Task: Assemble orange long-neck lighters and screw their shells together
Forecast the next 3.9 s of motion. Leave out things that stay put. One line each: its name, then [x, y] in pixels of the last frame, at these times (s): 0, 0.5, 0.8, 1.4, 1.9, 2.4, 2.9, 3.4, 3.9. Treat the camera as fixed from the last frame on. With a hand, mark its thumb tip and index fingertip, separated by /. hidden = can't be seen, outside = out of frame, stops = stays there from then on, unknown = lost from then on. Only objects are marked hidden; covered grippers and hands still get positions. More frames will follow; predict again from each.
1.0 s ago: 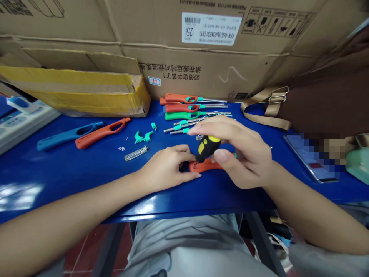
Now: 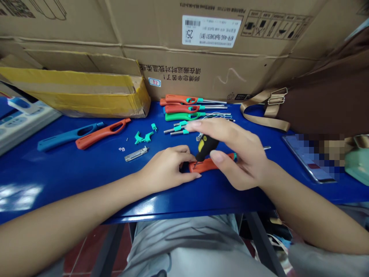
assembled orange long-neck lighter: [218, 162] [224, 158] [224, 156] [223, 159] [223, 156] [212, 165] [211, 161] [184, 96] [188, 96]
black and yellow screwdriver: [206, 146] [212, 154] [192, 166] [201, 150] [209, 145] [240, 104] [223, 125] [224, 116] [211, 116]
left hand: [198, 173]/[196, 168] [199, 173]/[197, 167] [199, 173]/[197, 164] [198, 173]/[196, 166] [198, 172]/[194, 167] [182, 173]/[188, 163] [174, 162]/[172, 159] [173, 106]/[161, 106] [174, 97]/[172, 95]
right hand: [210, 160]/[191, 138] [199, 167]/[193, 144] [197, 167]/[175, 152] [204, 159]/[191, 138] [198, 157]/[194, 135] [224, 107]/[240, 100] [214, 133]/[209, 123] [215, 122]/[210, 119] [210, 122]/[203, 120]

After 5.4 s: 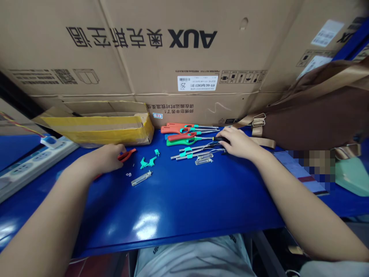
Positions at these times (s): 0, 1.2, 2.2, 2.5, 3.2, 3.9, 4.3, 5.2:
black and yellow screwdriver: [220, 138] [239, 139] stops
orange lighter shell half: [118, 160] [190, 183] [197, 162] [197, 170] [197, 195] [200, 192] [198, 190] [198, 190]
orange lighter shell half: [118, 162] [190, 186] [194, 179] [196, 181] [189, 173] [195, 172] stops
metal nozzle tube with teal collar: [189, 153] [189, 153] [189, 153] [189, 153] [189, 153] [189, 153] [191, 155] [224, 126]
left hand: [118, 161]/[123, 157] [190, 192]/[193, 183] [189, 185]/[187, 152] [190, 186]/[187, 149] [188, 178]/[192, 161] [192, 202]/[197, 191] [191, 200]/[196, 188] [190, 182]/[195, 172]
right hand: [220, 141]/[216, 139] [192, 196]/[196, 180] [204, 164]/[205, 168] [206, 163]/[205, 166] [203, 189]/[200, 187] [204, 150]/[199, 148] [206, 149]/[205, 150] [231, 124]/[229, 124]

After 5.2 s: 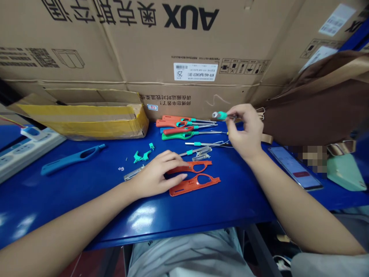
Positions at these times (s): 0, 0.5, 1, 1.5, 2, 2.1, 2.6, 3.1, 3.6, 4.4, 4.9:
metal nozzle tube with teal collar: [223, 116] [208, 134] [277, 89] [324, 81] [293, 81] [271, 85] [208, 126] [198, 142] [192, 138] hidden hidden
small black igniter with wires: hidden hidden hidden hidden hidden hidden hidden hidden hidden [195, 134] [188, 127]
left hand: [185, 177]/[190, 167] [180, 156]/[184, 145] [187, 150]/[185, 150] [177, 146]/[174, 147] [177, 146]/[176, 145] [176, 143]/[177, 143] [178, 144]/[184, 140] [197, 146]/[197, 140] [185, 141]/[184, 142] [188, 148]/[186, 153] [189, 137]/[184, 142]
right hand: [230, 117]/[227, 117] [208, 134]/[206, 134] [249, 101]/[260, 101] [283, 92]/[295, 97] [261, 96]/[272, 99] [246, 103]/[255, 103] [217, 136]/[217, 132] [210, 144]/[206, 145] [220, 141]/[222, 146] [211, 138]/[211, 141] [214, 138]/[205, 137]

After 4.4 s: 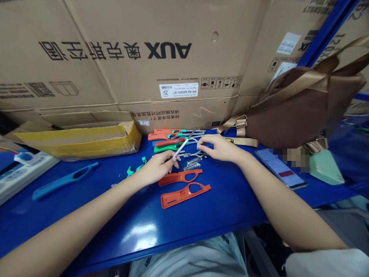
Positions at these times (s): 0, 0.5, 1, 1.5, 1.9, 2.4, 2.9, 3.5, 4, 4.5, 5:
small black igniter with wires: [183, 145] [176, 140] [183, 144] [183, 142] [180, 136] [174, 134] [166, 121] [176, 130] [178, 137] [174, 136] [177, 142]
left hand: [178, 159]/[177, 164] [177, 150]/[174, 154] [183, 146]/[183, 152] [187, 148]/[186, 152] [183, 142]/[180, 149] [176, 136]/[169, 143] [168, 123]/[165, 132] [178, 133]/[172, 141] [180, 139]/[175, 147] [177, 137]/[171, 145] [179, 142]/[173, 150]
right hand: [199, 147]/[199, 151] [202, 147]/[194, 147] [193, 149]/[193, 154] [191, 152]/[181, 144] [199, 158]/[196, 144] [195, 148]/[201, 154] [196, 154]/[202, 156] [190, 152]/[190, 155] [189, 157]/[188, 161] [191, 154]/[190, 158] [191, 147]/[191, 151]

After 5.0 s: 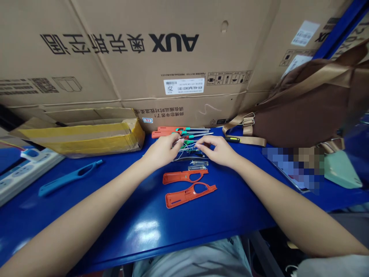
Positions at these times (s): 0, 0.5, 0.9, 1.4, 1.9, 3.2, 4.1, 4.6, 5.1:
small black igniter with wires: [182, 140] [180, 137] [174, 133] [164, 112] [174, 122] [181, 171] stops
left hand: [184, 140]/[178, 148] [182, 140]/[176, 148] [176, 133]/[171, 141] [165, 115]/[163, 124] [176, 124]/[170, 134] [183, 176]/[177, 186] [181, 176]/[182, 173] stops
right hand: [196, 145]/[196, 149] [196, 145]/[195, 148] [196, 147]/[196, 151] [199, 147]/[199, 150] [201, 148]/[198, 145] [188, 164]/[197, 173] [196, 165]/[197, 170] [192, 171]/[191, 173] [195, 169]/[193, 172]

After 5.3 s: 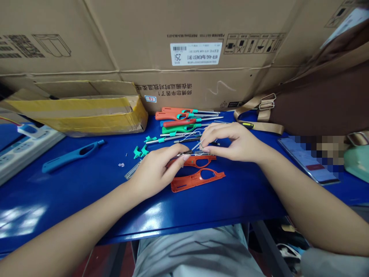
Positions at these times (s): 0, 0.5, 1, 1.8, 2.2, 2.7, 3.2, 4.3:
left hand: [187, 157]/[189, 156] [186, 158]/[188, 157] [187, 158]/[189, 156] [188, 160]/[189, 160] [186, 157]/[186, 157] [186, 156]/[186, 158] [188, 155]/[186, 166] [191, 161]/[193, 163]
right hand: [205, 151]/[203, 153] [202, 151]/[202, 152] [204, 155]/[203, 157] [200, 158]/[197, 161] [198, 158]/[195, 155] [200, 154]/[200, 156] [200, 153]/[201, 156] [196, 152]/[207, 159]

